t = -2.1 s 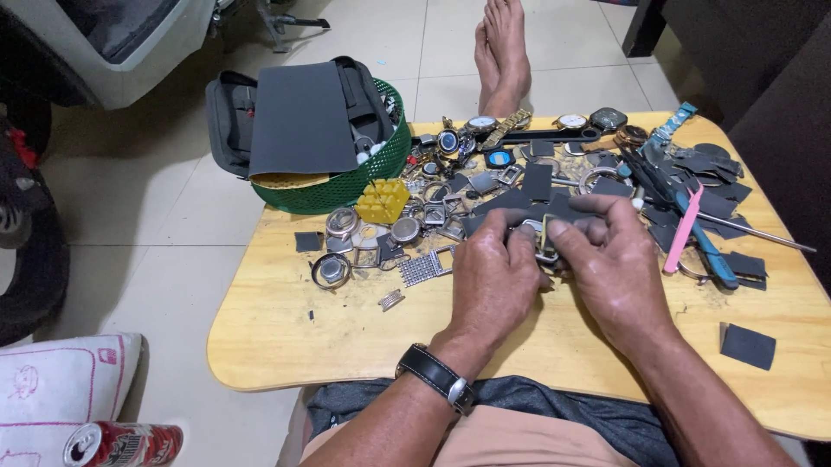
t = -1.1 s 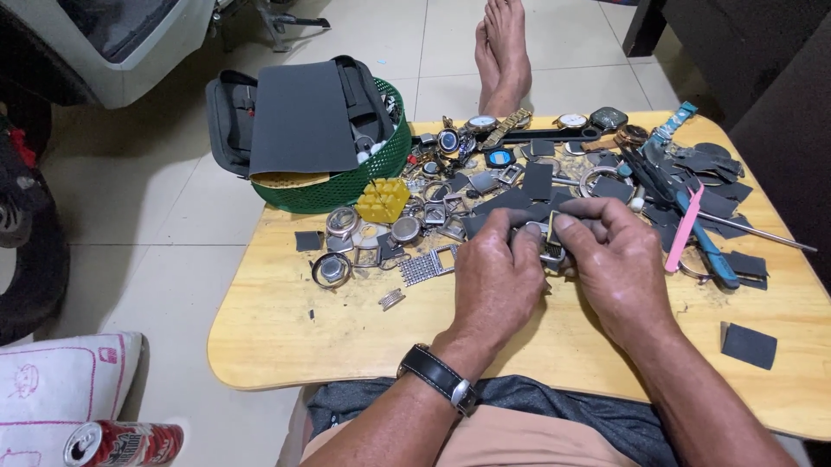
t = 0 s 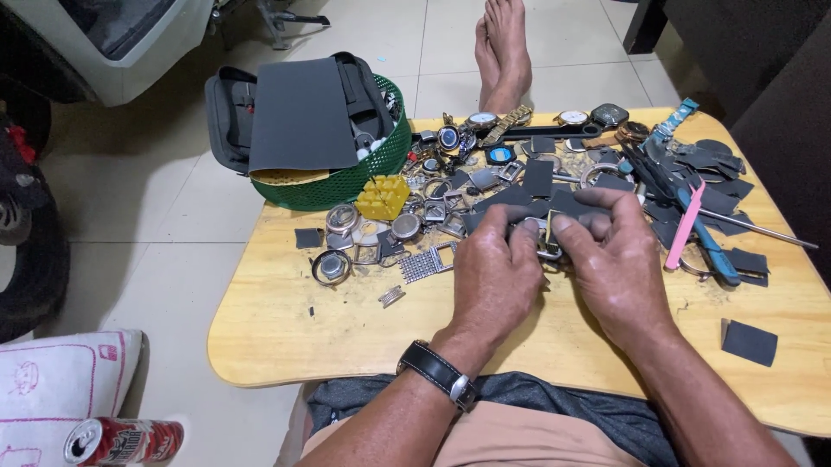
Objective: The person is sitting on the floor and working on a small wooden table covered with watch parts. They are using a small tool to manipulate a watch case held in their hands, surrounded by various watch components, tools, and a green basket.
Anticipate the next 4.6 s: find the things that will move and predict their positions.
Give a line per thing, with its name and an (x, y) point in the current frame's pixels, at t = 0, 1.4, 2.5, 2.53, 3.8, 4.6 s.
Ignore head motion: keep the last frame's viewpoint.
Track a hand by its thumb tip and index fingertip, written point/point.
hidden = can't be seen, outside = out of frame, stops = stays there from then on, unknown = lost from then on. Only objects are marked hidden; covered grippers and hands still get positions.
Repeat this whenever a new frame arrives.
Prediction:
small folded sandpaper piece: (552, 224) (552, 222) (557, 216) (555, 218) (551, 221) (562, 209)
left hand: (525, 230)/(532, 218) (526, 231)/(532, 219) (529, 232)/(537, 222) (527, 232)/(536, 221) (526, 229)/(534, 219) (543, 231)/(537, 223)
right hand: (563, 227)/(579, 194) (561, 225)/(579, 195) (566, 216)/(580, 195) (564, 220)/(578, 197) (563, 217)/(575, 197) (575, 204)/(596, 187)

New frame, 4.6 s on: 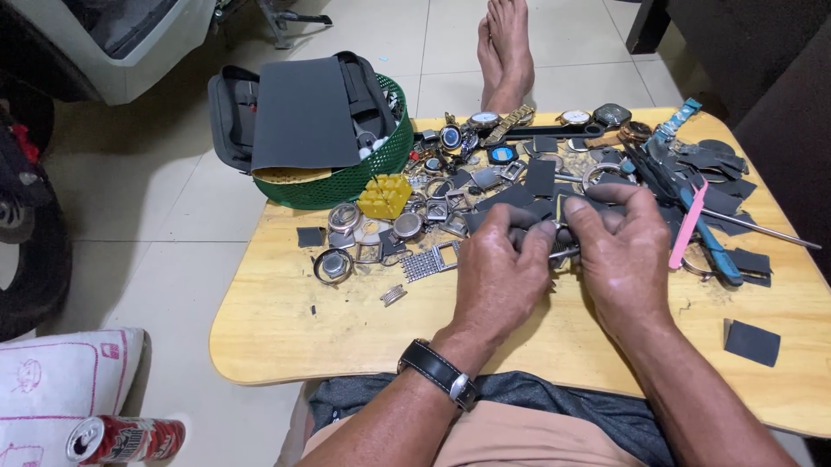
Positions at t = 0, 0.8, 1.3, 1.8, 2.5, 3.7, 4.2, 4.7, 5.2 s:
small folded sandpaper piece: (562, 209) (560, 220) (553, 222) (568, 208) (558, 210) (557, 232) (565, 220) stops
square silver watch case: (557, 241) (553, 238) (543, 231) (555, 236) (563, 248) (546, 239) (556, 246) (547, 239) (550, 234)
left hand: (543, 231)/(538, 222) (534, 230)/(528, 221) (526, 230)/(529, 219) (538, 237)/(545, 214) (546, 239)/(553, 225) (540, 237)/(542, 212) (539, 238)/(542, 218) (537, 232)/(532, 218) (532, 223)/(539, 214)
right hand: (576, 203)/(596, 187) (573, 220)/(588, 200) (564, 221)/(585, 203) (583, 207)/(602, 191) (570, 206)/(590, 191) (567, 235)/(578, 206) (576, 220)/(592, 201) (572, 225)/(584, 203) (567, 217)/(577, 201)

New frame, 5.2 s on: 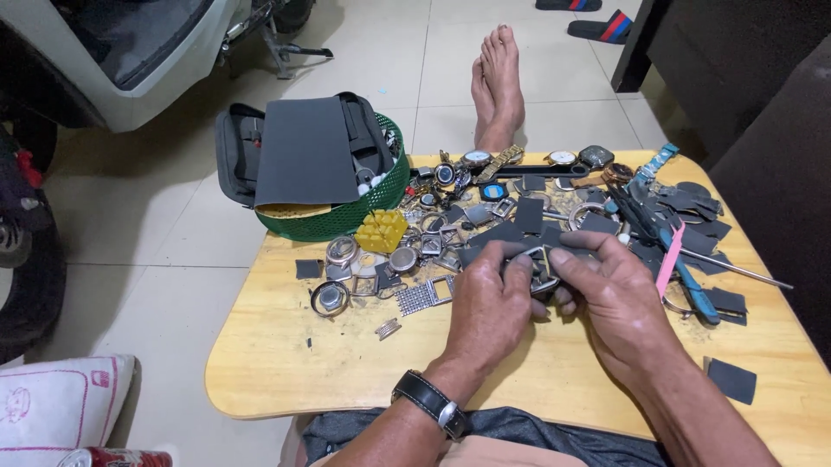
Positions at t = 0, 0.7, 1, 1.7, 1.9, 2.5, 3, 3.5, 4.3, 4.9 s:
right hand: (555, 254)/(565, 237) (556, 258)/(558, 240) (559, 259)/(563, 241) (556, 265)/(569, 242) (564, 257)/(578, 239) (564, 255)/(576, 240) (548, 268)/(565, 244) (555, 256)/(569, 238) (549, 271)/(566, 240) (555, 266)/(574, 243)

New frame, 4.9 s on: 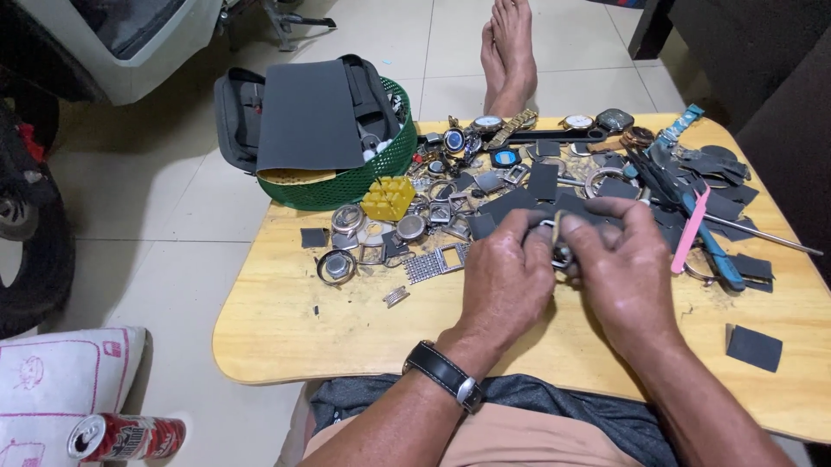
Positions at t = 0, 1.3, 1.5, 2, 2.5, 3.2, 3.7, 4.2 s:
left hand: (544, 235)/(552, 226) (533, 235)/(538, 213) (529, 235)/(538, 219) (557, 241)/(565, 234) (533, 235)/(533, 213) (538, 236)/(535, 210) (537, 235)/(534, 208) (536, 234)/(526, 197)
right hand: (571, 231)/(591, 207) (572, 222)/(592, 203) (577, 219)/(590, 204) (582, 218)/(588, 196) (558, 236)/(570, 207) (562, 229)/(575, 202) (563, 226)/(576, 202) (559, 221)/(559, 210)

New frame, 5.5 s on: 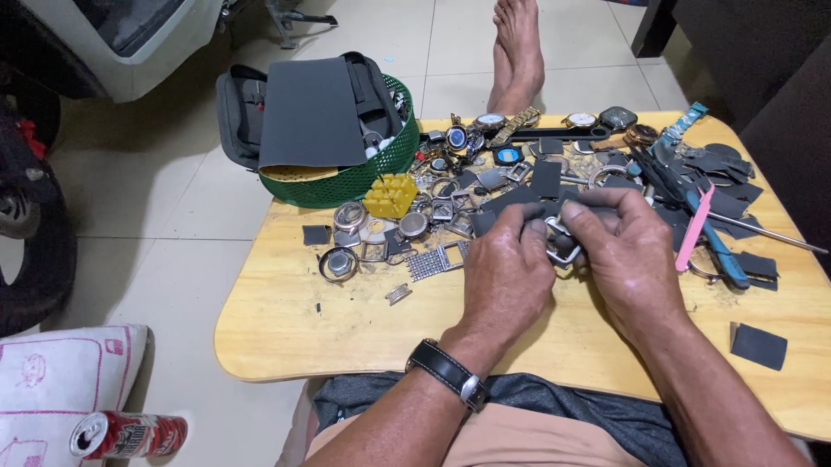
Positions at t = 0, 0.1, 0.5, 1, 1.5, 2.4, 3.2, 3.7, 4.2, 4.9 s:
small folded sandpaper piece: (565, 209) (557, 221) (566, 218) (570, 213) (552, 234) (560, 216) (569, 215) (564, 215) (562, 217) (550, 224)
square silver watch case: (560, 241) (556, 243) (555, 238) (554, 223) (547, 225) (551, 232) (527, 251) (527, 251) (527, 251) hidden
black round watch bezel ring: (339, 263) (339, 263) (339, 263) (339, 263) (339, 263) (339, 263) (339, 263) (340, 259) (452, 215) (544, 240)
left hand: (539, 229)/(545, 213) (538, 231)/(550, 219) (533, 228)/(537, 218) (545, 233)/(536, 231) (532, 228)/(535, 212) (543, 231)/(541, 212) (487, 226)/(479, 213) (344, 276)/(339, 270) (466, 219)/(468, 219) (530, 233)/(545, 232)
right hand: (573, 214)/(579, 195) (564, 231)/(576, 196) (576, 223)/(578, 203) (579, 222)/(591, 198) (558, 244)/(570, 206) (566, 224)/(581, 202) (571, 213)/(586, 199) (567, 215)/(580, 200) (574, 209)/(570, 190) (558, 215)/(559, 201)

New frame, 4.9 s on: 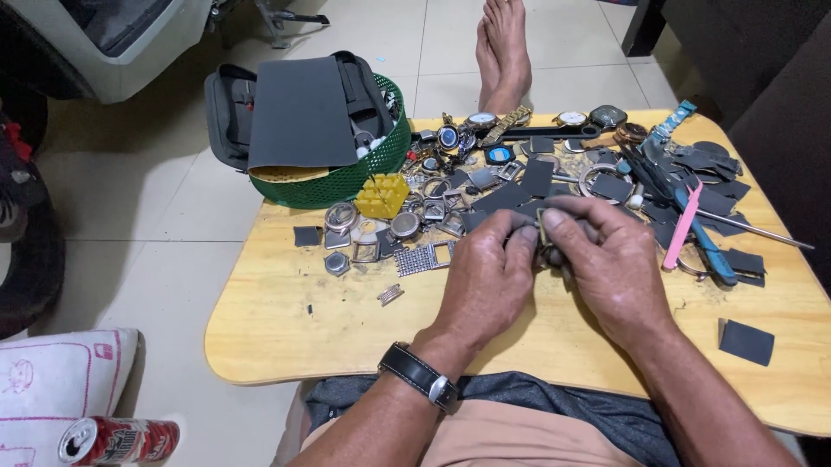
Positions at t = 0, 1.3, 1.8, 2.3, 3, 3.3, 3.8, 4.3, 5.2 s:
small folded sandpaper piece: (544, 224) (551, 224) (548, 226) (550, 228) (565, 220) (553, 228) (550, 233) (549, 232) (548, 242)
black round watch bezel ring: (536, 240) (550, 246) (548, 246) (548, 246) (554, 245) (549, 247) (546, 246) (547, 248) (540, 242)
left hand: (524, 233)/(539, 232) (533, 245)/(549, 246) (537, 246)/(552, 246) (533, 245)/(548, 245) (544, 237)/(552, 252) (541, 245)/(546, 259) (530, 241)/(547, 239) (532, 240)/(549, 242) (538, 244)/(547, 243)
right hand: (552, 215)/(553, 201) (559, 218)/(563, 201) (560, 221)/(559, 205) (560, 223)/(561, 206) (574, 217)/(571, 194) (559, 230)/(558, 208) (559, 223)/(562, 207) (560, 224)/(561, 209) (555, 235)/(549, 214)

